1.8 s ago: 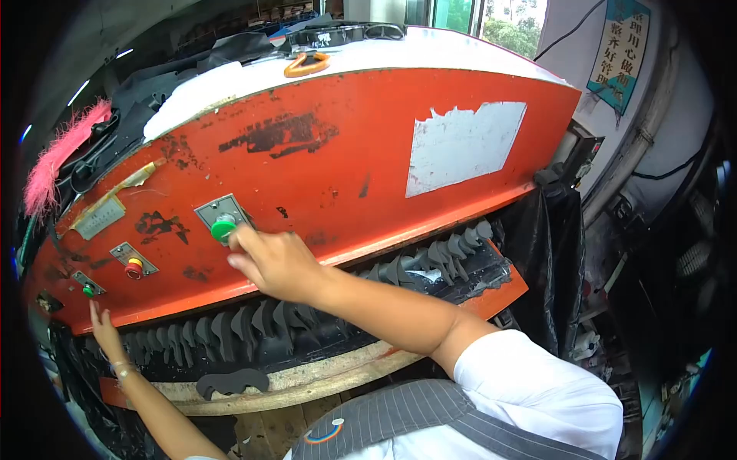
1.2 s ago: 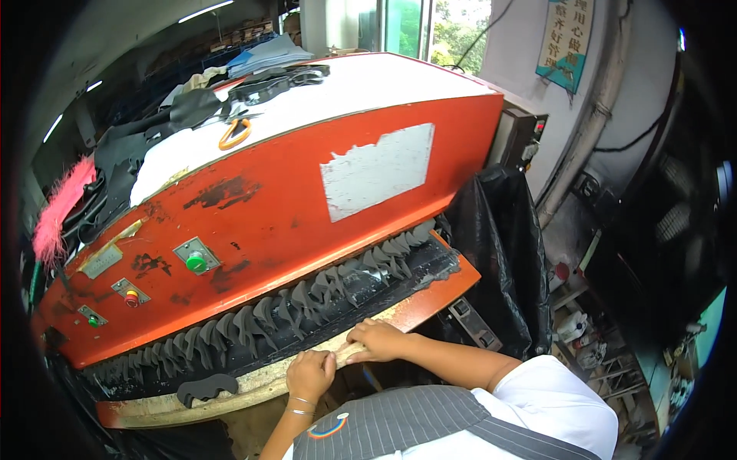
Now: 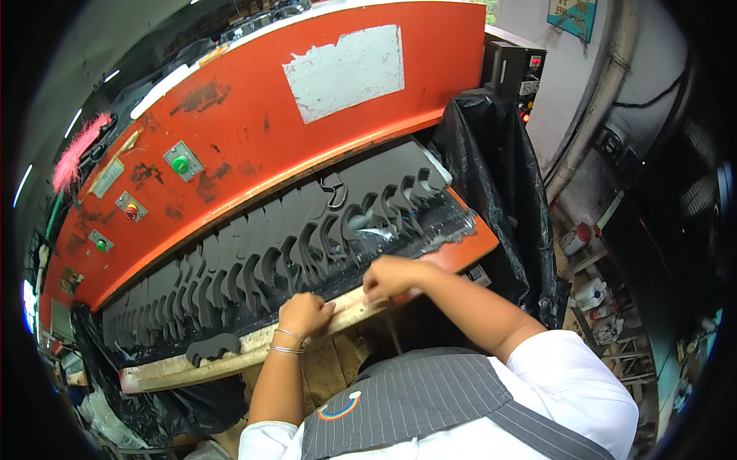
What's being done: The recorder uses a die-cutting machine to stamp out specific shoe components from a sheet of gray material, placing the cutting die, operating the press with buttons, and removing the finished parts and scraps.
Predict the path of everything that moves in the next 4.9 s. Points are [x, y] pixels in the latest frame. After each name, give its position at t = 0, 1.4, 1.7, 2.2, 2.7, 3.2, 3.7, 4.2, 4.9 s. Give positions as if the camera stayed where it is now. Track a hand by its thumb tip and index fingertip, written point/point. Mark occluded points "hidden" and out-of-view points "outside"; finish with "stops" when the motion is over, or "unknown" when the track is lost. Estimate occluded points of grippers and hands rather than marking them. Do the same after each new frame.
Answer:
curved metal cutting die: [334, 191] [373, 209] [365, 197] [347, 170] [347, 170] [347, 170] [347, 170] [347, 170] [363, 209]
orange sliding press table with wooden handle: [302, 297] [349, 329] [349, 329] [349, 329] [349, 329] [283, 269] [292, 259] [307, 269] [257, 276]
left hand: [331, 298]/[317, 306] [354, 225]/[356, 209] [345, 209]/[346, 195] [124, 253]/[113, 254] [146, 268]/[146, 262] [323, 286]/[315, 275] [326, 265]/[318, 270] [336, 273]/[327, 281] [381, 241]/[367, 232]
right hand: [371, 303]/[367, 289] [386, 256]/[383, 214] [374, 238]/[370, 196] [236, 221]/[234, 186] [224, 237]/[226, 228] [329, 288]/[329, 274] [425, 316]/[423, 303] [419, 316]/[414, 305] [380, 223]/[371, 217]

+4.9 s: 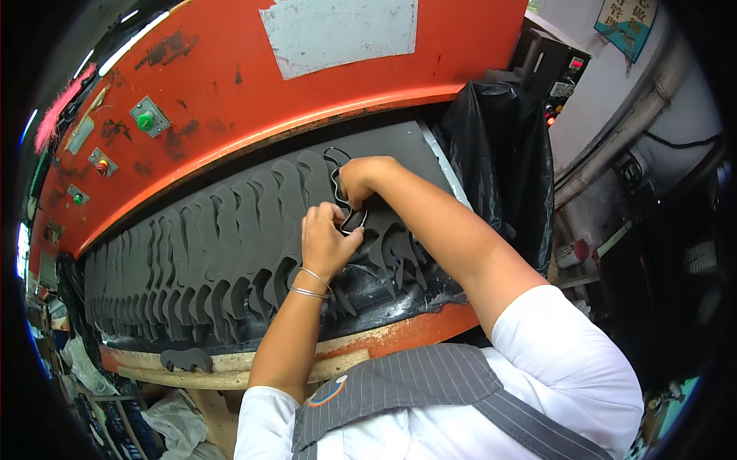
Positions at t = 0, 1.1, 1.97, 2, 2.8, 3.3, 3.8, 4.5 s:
curved metal cutting die: [344, 190] [372, 184] [351, 142] [351, 142] [351, 142] [351, 142] [351, 142] hidden
orange sliding press table with wooden handle: [259, 320] [259, 320] [259, 320] [259, 320] [261, 252] [263, 242] [266, 249] [283, 325]
left hand: [358, 231]/[343, 220] [349, 198]/[353, 177] [67, 233]/[57, 233] [54, 238]/[43, 236] [279, 270]/[275, 255] [288, 258]/[283, 260] [300, 277]/[287, 281] [411, 194]/[401, 190]
right hand: [361, 208]/[354, 199] [373, 240]/[380, 190] [138, 174]/[142, 151] [119, 165]/[124, 147] [285, 293]/[285, 265] [312, 279]/[309, 253] [320, 297]/[316, 274] [411, 189]/[408, 181]

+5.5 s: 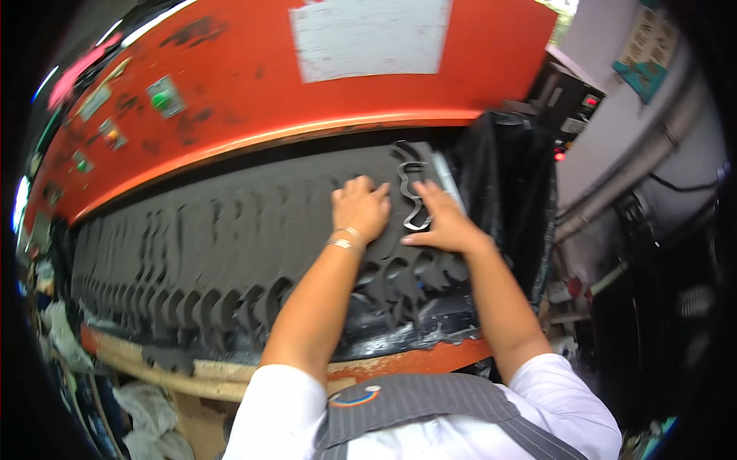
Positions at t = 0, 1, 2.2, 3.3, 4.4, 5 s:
curved metal cutting die: [412, 190] [415, 190] hidden hidden [405, 173] [418, 184]
left hand: [385, 202]/[386, 188] [391, 199]/[395, 183] [83, 206]/[75, 192] [247, 221]/[244, 208] [384, 255]/[379, 247] [419, 219]/[412, 206]
right hand: [408, 241]/[419, 187] [408, 251]/[420, 200] [159, 132]/[163, 130] outside [417, 193]/[415, 180] [424, 190]/[417, 186]

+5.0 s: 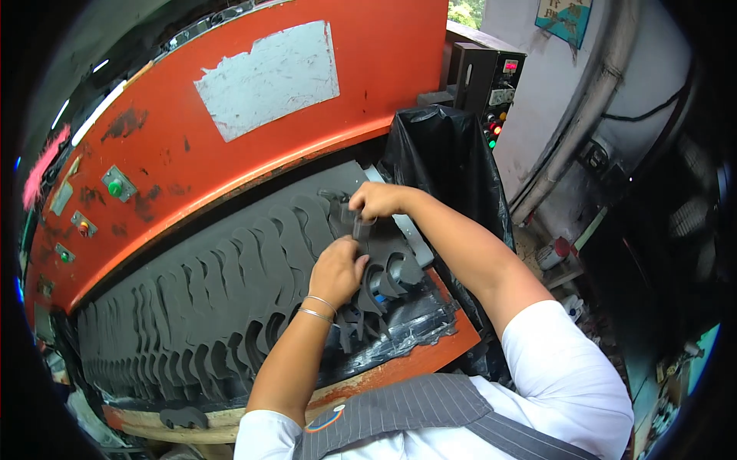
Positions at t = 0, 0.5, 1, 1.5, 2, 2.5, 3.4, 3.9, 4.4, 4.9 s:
curved metal cutting die: [356, 219] [366, 210] [366, 208] [327, 179] hidden hidden hidden hidden [360, 217] [378, 231]
orange sliding press table with wooden handle: [271, 368] [271, 368] [271, 368] [271, 368] [271, 368] [271, 368] [195, 341] [196, 356] [268, 407] [289, 399]
left hand: [366, 257]/[355, 247] [345, 226]/[347, 209] [346, 222]/[347, 205] [151, 238]/[149, 227] [58, 309]/[48, 315] [153, 344]/[150, 336] [271, 321]/[269, 325] [287, 340]/[285, 344] [324, 428]/[320, 437] [320, 436]/[319, 443]
right hand: [363, 223]/[356, 220] [385, 236]/[371, 220] [378, 260]/[373, 214] [339, 211]/[344, 160] [106, 245]/[102, 227] [211, 340]/[200, 322] [313, 334]/[301, 307] [325, 321]/[329, 310] [359, 240]/[375, 232] [394, 263]/[394, 255]

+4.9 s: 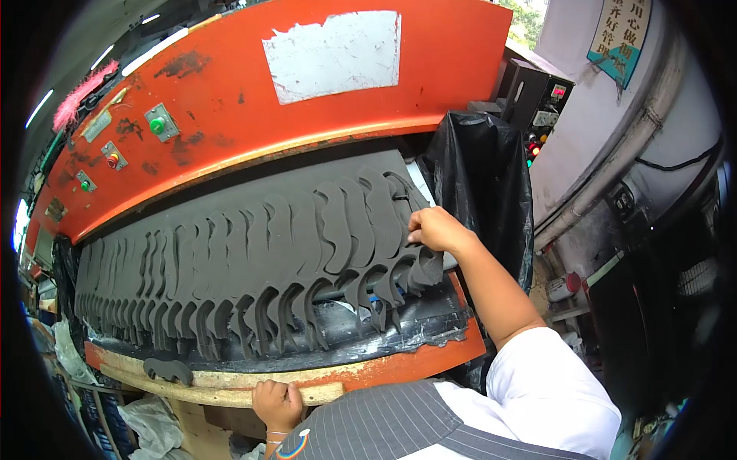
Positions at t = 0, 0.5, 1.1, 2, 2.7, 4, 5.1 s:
curved metal cutting die: [405, 207] [405, 209] [421, 164] [434, 270] [253, 335] [249, 348] [267, 361]
orange sliding press table with wooden handle: [276, 343] [269, 327] stops
wavy gray foam cutout: [168, 370] [168, 370] [168, 370] [168, 370] [168, 370] [187, 358] [118, 344]
left hand: [292, 388]/[288, 395] [322, 349]/[316, 355] [398, 247]/[399, 229] [412, 286]/[413, 282] [244, 322]/[272, 303] [179, 381]/[174, 355] [125, 346]/[118, 340]
right hand: [412, 239]/[414, 232] [413, 258]/[416, 258] [446, 148]/[444, 161] [502, 344]/[494, 330] [317, 379]/[326, 366] [295, 366]/[289, 354] [563, 248]/[560, 235]

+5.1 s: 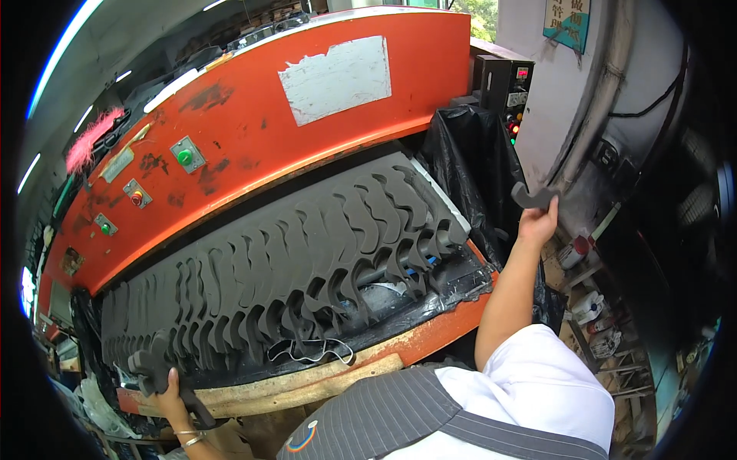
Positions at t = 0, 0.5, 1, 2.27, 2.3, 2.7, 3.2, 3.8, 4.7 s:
wavy gray foam cutout: [161, 370] [284, 232] [322, 222] [295, 235] [295, 234] [345, 185] [477, 196] hidden hidden
stack of gray foam pieces: [405, 201] [386, 209] [401, 204] [362, 211] [372, 208] [475, 204] hidden hidden hidden
large black plastic bag: [478, 184] [478, 184] [478, 184] [478, 184] [478, 184] [478, 184] [518, 231] [538, 225] [498, 181]
left hand: [171, 369]/[161, 366] [295, 223]/[296, 225] [332, 218]/[312, 222] [311, 234]/[306, 234] [308, 236]/[302, 235] [364, 219]/[329, 194] [489, 195]/[460, 203] [511, 322]/[504, 322] [321, 232]/[300, 232]
right hand: [553, 196]/[549, 187] [371, 196]/[380, 182] [388, 189]/[405, 168] [361, 197]/[364, 189] [368, 195]/[365, 183] [472, 206]/[482, 190] [566, 242]/[578, 238] [621, 223]/[632, 217] [350, 220]/[366, 192]

